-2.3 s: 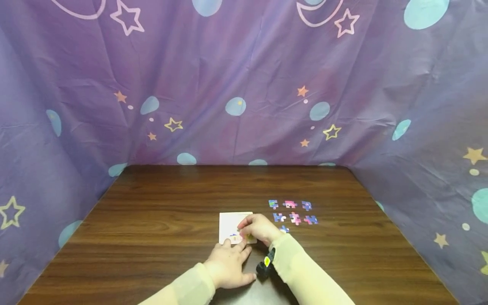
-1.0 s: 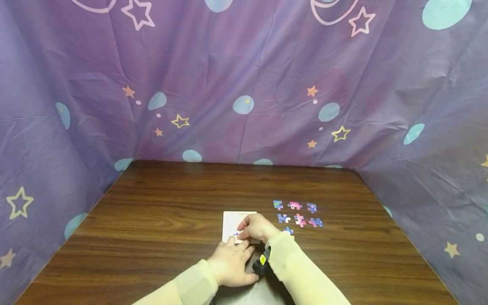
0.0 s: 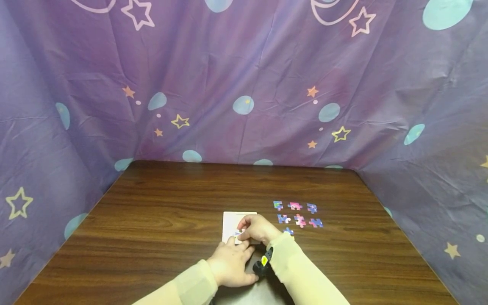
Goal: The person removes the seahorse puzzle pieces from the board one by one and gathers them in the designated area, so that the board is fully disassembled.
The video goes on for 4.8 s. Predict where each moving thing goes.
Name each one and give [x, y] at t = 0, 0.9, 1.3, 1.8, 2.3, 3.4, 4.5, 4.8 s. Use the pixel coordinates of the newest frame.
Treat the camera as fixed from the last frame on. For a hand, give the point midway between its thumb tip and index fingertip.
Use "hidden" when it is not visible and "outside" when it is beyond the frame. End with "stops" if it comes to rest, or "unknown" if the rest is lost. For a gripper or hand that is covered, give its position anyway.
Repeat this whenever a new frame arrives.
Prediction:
pale pink and yellow puzzle piece: [239, 238] [239, 238] [238, 238] [238, 238] [238, 238] [244, 224] [303, 230] [305, 235]
right hand: [245, 233] [245, 231] [246, 232] [245, 229] [246, 229] [254, 217] [311, 226] [314, 232]

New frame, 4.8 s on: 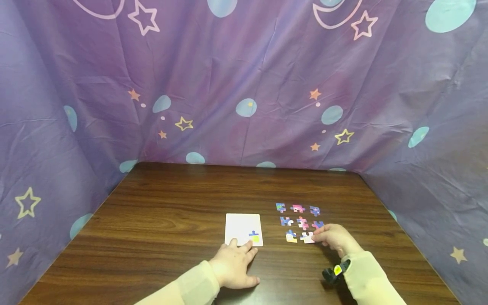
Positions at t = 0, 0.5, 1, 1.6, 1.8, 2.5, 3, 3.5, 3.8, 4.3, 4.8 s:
right hand: [317, 235] [316, 234] [272, 229] [259, 233] [259, 234] [260, 233] [261, 235] [260, 234] stops

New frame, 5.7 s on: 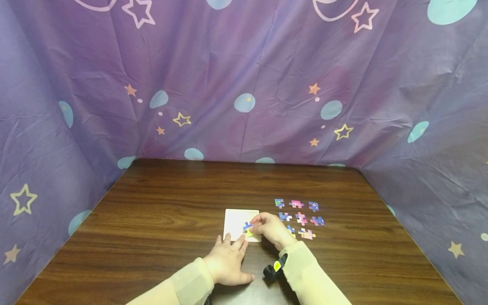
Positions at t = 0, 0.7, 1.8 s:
blue and yellow corner puzzle piece: [249, 230] [251, 226] [320, 230]
right hand: [258, 225] [259, 220] [323, 224]

